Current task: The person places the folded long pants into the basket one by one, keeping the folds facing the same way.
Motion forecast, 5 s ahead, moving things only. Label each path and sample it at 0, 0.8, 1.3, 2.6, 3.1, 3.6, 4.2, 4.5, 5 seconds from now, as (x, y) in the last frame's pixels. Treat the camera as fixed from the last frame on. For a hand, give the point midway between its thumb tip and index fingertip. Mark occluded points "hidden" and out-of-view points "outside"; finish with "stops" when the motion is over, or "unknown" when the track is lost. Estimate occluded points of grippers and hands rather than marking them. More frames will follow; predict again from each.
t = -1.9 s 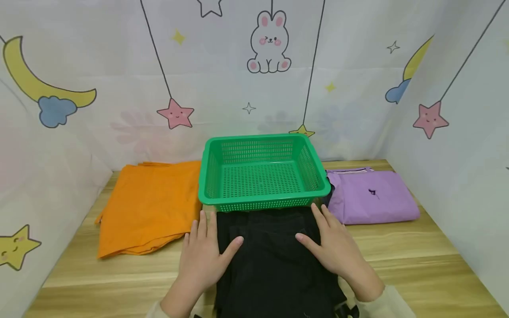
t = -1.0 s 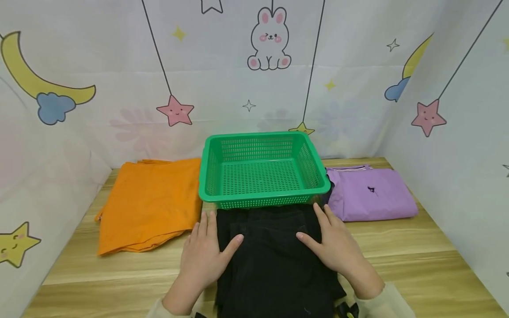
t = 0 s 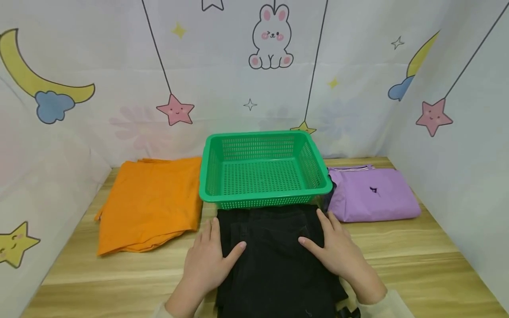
left hand: (226, 227) (227, 229) (229, 233) (230, 237) (225, 236) (232, 237) (233, 240) (234, 241) (240, 246)
right hand: (304, 220) (304, 222) (305, 224) (313, 234) (311, 233) (309, 233) (306, 234) (303, 235) (301, 240)

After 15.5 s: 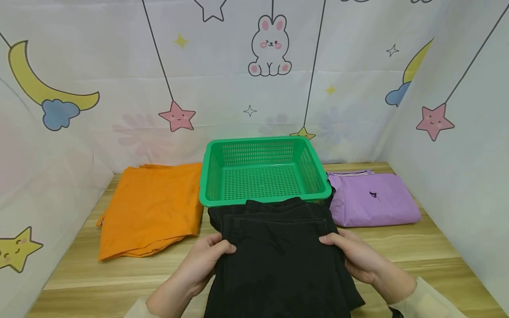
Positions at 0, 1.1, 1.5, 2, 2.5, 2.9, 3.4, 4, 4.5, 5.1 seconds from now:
folded black pants: (281, 262) (282, 263) (280, 261) (277, 256) (276, 249) (275, 245) (272, 239) (271, 236) (270, 231) (269, 225)
left hand: (234, 242) (232, 241) (231, 239) (228, 235) (228, 228) (227, 225) (225, 219) (226, 217) (225, 213) (225, 209)
right hand: (310, 235) (315, 236) (313, 233) (311, 229) (311, 222) (310, 218) (306, 212) (306, 208) (304, 206) (302, 202)

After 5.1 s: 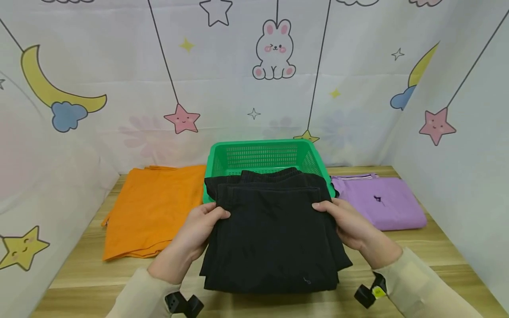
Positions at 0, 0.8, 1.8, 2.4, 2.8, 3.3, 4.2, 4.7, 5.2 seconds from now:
folded black pants: (272, 228) (273, 222) (272, 216) (271, 209) (271, 208) (272, 206) (271, 202) (271, 200) (271, 197)
left hand: (228, 211) (230, 204) (229, 198) (231, 191) (230, 190) (231, 189) (231, 185) (231, 181) (232, 180)
right hand: (306, 204) (306, 198) (303, 193) (303, 188) (303, 187) (303, 186) (302, 181) stops

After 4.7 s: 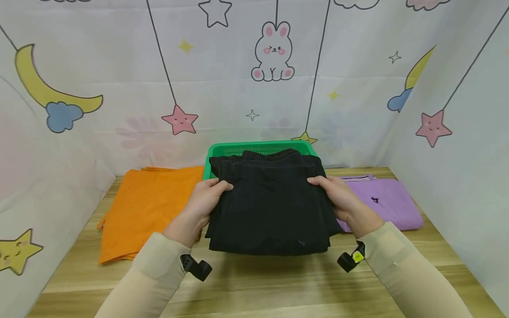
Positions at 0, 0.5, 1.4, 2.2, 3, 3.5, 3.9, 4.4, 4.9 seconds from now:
folded black pants: (270, 201) (270, 199) (270, 196) (269, 193) (268, 188) (268, 186) (268, 185) (268, 183) (268, 180)
left hand: (230, 183) (231, 182) (231, 180) (230, 177) (230, 172) (231, 171) (230, 170) (231, 168) (230, 165)
right hand: (300, 181) (300, 180) (300, 178) (299, 173) (297, 170) (297, 167) (297, 167) (297, 164) (297, 162)

